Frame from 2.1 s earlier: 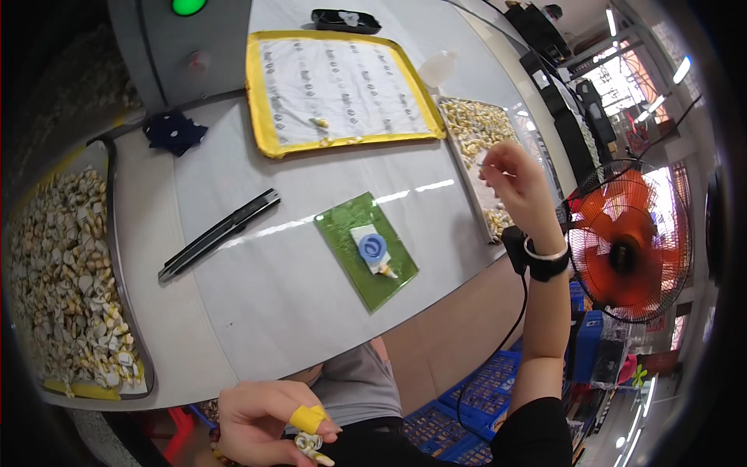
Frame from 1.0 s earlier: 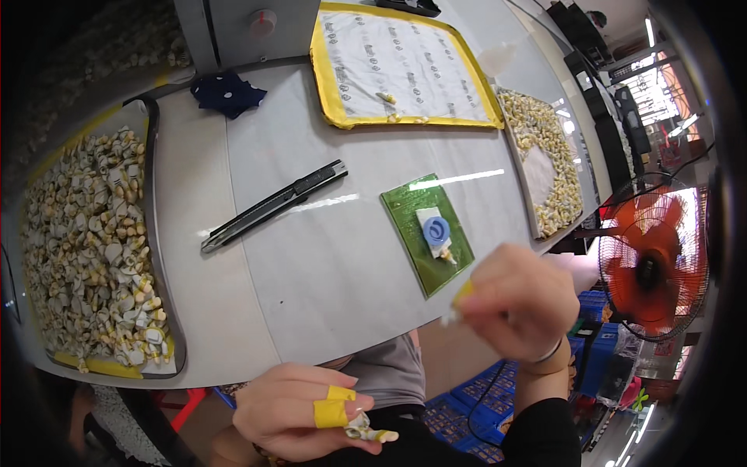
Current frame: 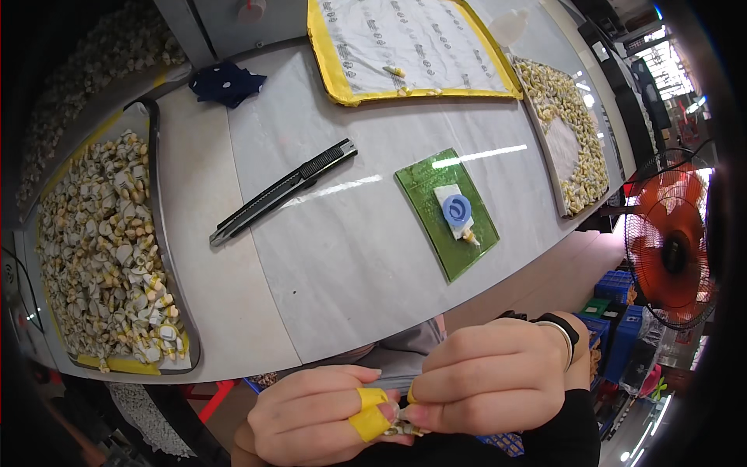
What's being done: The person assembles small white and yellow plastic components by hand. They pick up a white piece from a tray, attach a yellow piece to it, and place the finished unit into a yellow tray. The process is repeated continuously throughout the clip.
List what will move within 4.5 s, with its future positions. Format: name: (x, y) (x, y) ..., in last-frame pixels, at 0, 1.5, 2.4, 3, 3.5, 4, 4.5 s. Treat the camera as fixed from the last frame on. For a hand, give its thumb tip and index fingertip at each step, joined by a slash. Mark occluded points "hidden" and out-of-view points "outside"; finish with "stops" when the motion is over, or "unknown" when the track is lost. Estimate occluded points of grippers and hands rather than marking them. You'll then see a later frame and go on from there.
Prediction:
white and yellow figurine body: (393, 423) (372, 428) hidden hidden hidden hidden hidden
small white and yellow leg piece: (404, 413) (385, 434) hidden hidden hidden hidden hidden
small white and yellow leg piece: (394, 71) (394, 71) (394, 71) (394, 71) (397, 77) (483, 209) (468, 202)
left hand: (400, 417)/(384, 410) (362, 418)/(355, 397) (136, 78)/(133, 49) (357, 440)/(374, 441) (363, 389)/(383, 380) (355, 381)/(392, 361) (375, 410)/(381, 374)
right hand: (422, 411)/(419, 403) (410, 437)/(398, 409) (514, 340)/(530, 325) (414, 70)/(411, 70) (406, 69)/(413, 65) (499, 207)/(490, 195) (490, 211)/(483, 197)

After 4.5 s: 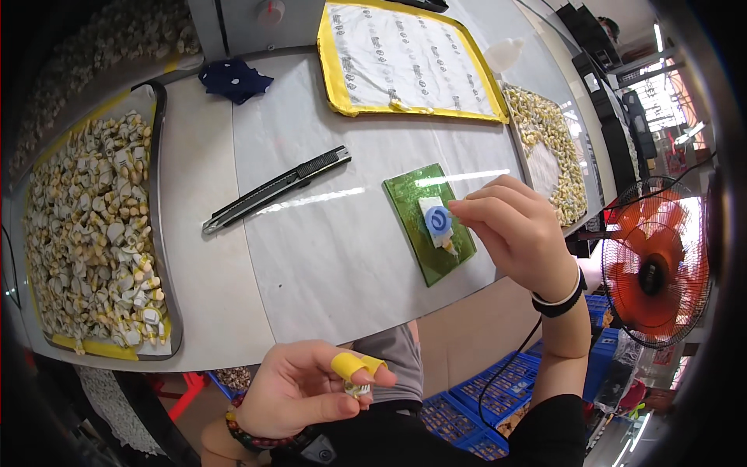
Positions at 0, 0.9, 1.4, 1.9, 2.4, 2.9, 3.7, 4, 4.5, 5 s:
white and yellow figurine body: (358, 392) (370, 383) (392, 396) (401, 394) (401, 394) (365, 402) (360, 413) (367, 415) (361, 412) (372, 407)
small white and yellow leg piece: (448, 212) (446, 241) (393, 384) (406, 395) (417, 405) (387, 415) (381, 425) (387, 428) (381, 426) (396, 415)
small white and yellow leg piece: hidden hidden hidden hidden hidden hidden (536, 152) (459, 218) (433, 225) (419, 373)
left hand: (354, 404)/(360, 370) (353, 383)/(393, 372) (370, 385)/(406, 387) (391, 403)/(417, 385) (417, 420)/(409, 374) (388, 429)/(382, 380) (369, 435)/(370, 392) (376, 436)/(376, 392) (370, 435)/(371, 388) (383, 427)/(386, 388)
right hand: (468, 224)/(463, 210) (468, 258)/(463, 245) (416, 383)/(409, 372) (428, 387)/(414, 383) (442, 393)/(435, 401) (562, 173)/(564, 160) (541, 155)/(538, 147) (477, 227)/(477, 216) (451, 232)/(451, 226) (436, 359)/(437, 354)

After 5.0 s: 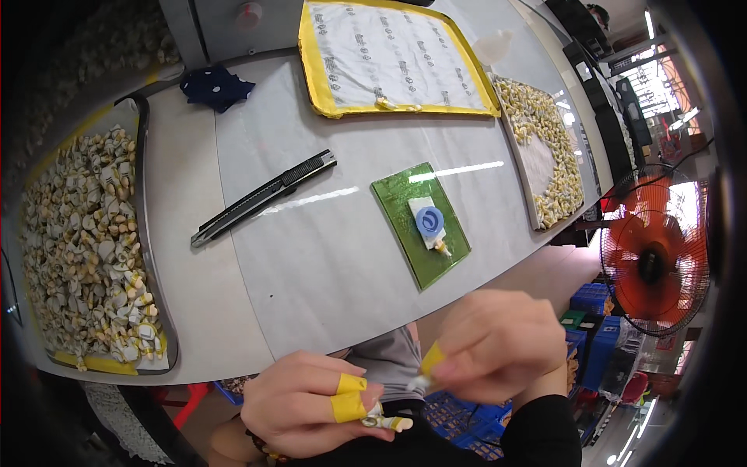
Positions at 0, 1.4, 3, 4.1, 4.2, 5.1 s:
small white and yellow leg piece: (418, 383) (401, 400) hidden hidden hidden hidden
white and yellow figurine body: hidden hidden hidden (297, 430) (290, 428) (320, 418)
small white and yellow leg piece: (383, 102) (383, 102) (383, 102) (387, 104) (379, 100) (441, 216)
left hand: (384, 435)/(385, 397) (399, 408)/(385, 387) (105, 110)/(117, 58) (296, 452)/(301, 418) (286, 444)/(288, 404) (316, 452)/(321, 399)
right hand: (435, 368)/(436, 364) (409, 392)/(416, 389) (437, 376)/(448, 365) (398, 97)/(391, 92) (390, 93)/(384, 88) (458, 219)/(458, 211)

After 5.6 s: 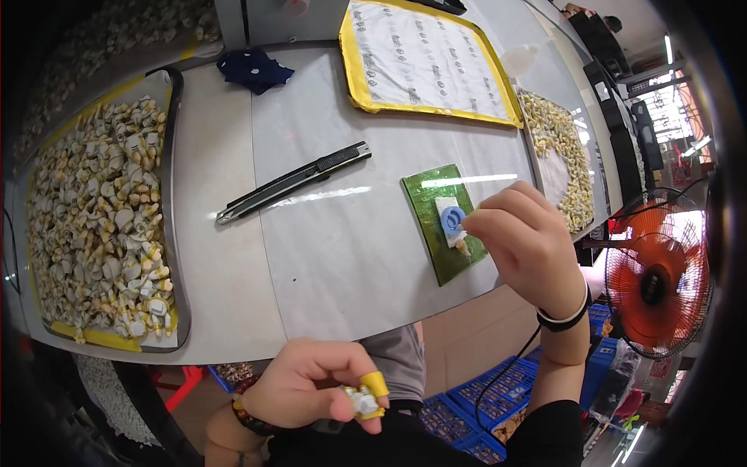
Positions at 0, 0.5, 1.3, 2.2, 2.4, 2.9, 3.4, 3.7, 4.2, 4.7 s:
white and yellow figurine body: (363, 403) (372, 421) (395, 442) (387, 407) (391, 418) (377, 408) (376, 393) (367, 370) (364, 385) (352, 396)
small white and yellow leg piece: (433, 297) (381, 399) hidden (404, 415) (409, 425) (393, 418) hidden hidden hidden hidden
small white and yellow leg piece: hidden hidden hidden hidden hidden hidden hidden (556, 157) (483, 224) (447, 222)
left hand: (348, 411)/(372, 397) (351, 423)/(393, 406) (382, 452)/(397, 439) (391, 432)/(390, 390) (398, 434)/(400, 401) (381, 436)/(380, 386) (349, 397)/(390, 380) (324, 372)/(391, 359) (344, 400)/(378, 363) (342, 420)/(362, 372)
right hand: (490, 238)/(480, 226) (409, 383)/(399, 379) (421, 407)/(407, 396) (445, 403)/(425, 412) (449, 410)/(428, 420) (472, 403)/(461, 396) (549, 160)/(549, 153) (560, 151)/(563, 149) (503, 231)/(494, 216) (471, 224)/(468, 218)

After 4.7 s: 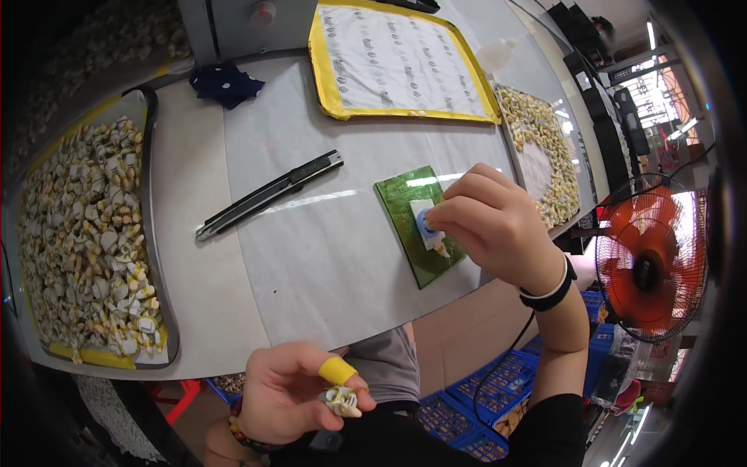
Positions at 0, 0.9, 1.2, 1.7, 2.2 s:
white and yellow figurine body: (341, 402) (371, 415) (380, 413) (378, 414) (369, 409)
small white and yellow leg piece: hidden (394, 422) (403, 420) (399, 422) (364, 426)
small white and yellow leg piece: (427, 225) (398, 401) (391, 402) (389, 402) (383, 426)
left hand: (333, 426)/(350, 378) (388, 413)/(368, 395) (383, 415)/(376, 401) (381, 412)/(372, 395) (375, 421)/(379, 389)
right hand: (452, 226)/(448, 220) (416, 385)/(415, 382) (407, 401)/(406, 390) (410, 399)/(402, 390) (403, 415)/(394, 401)

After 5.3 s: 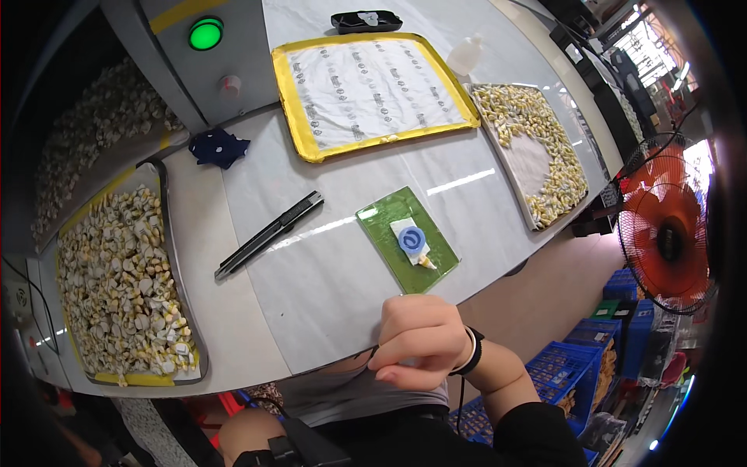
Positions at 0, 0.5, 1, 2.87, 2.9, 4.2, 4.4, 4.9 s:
white and yellow figurine body: hidden hidden hidden (300, 463) (292, 457) (342, 381) (356, 379) (374, 391)
small white and yellow leg piece: hidden hidden hidden (370, 140) (365, 141) (409, 254) (374, 369) hidden
right hand: (373, 370)/(376, 364) (371, 370)/(373, 364) (378, 375)/(382, 371) (400, 137)/(380, 128) (392, 139)/(374, 131) (432, 260)/(420, 254) (404, 353)/(385, 345) (383, 370)/(370, 368)

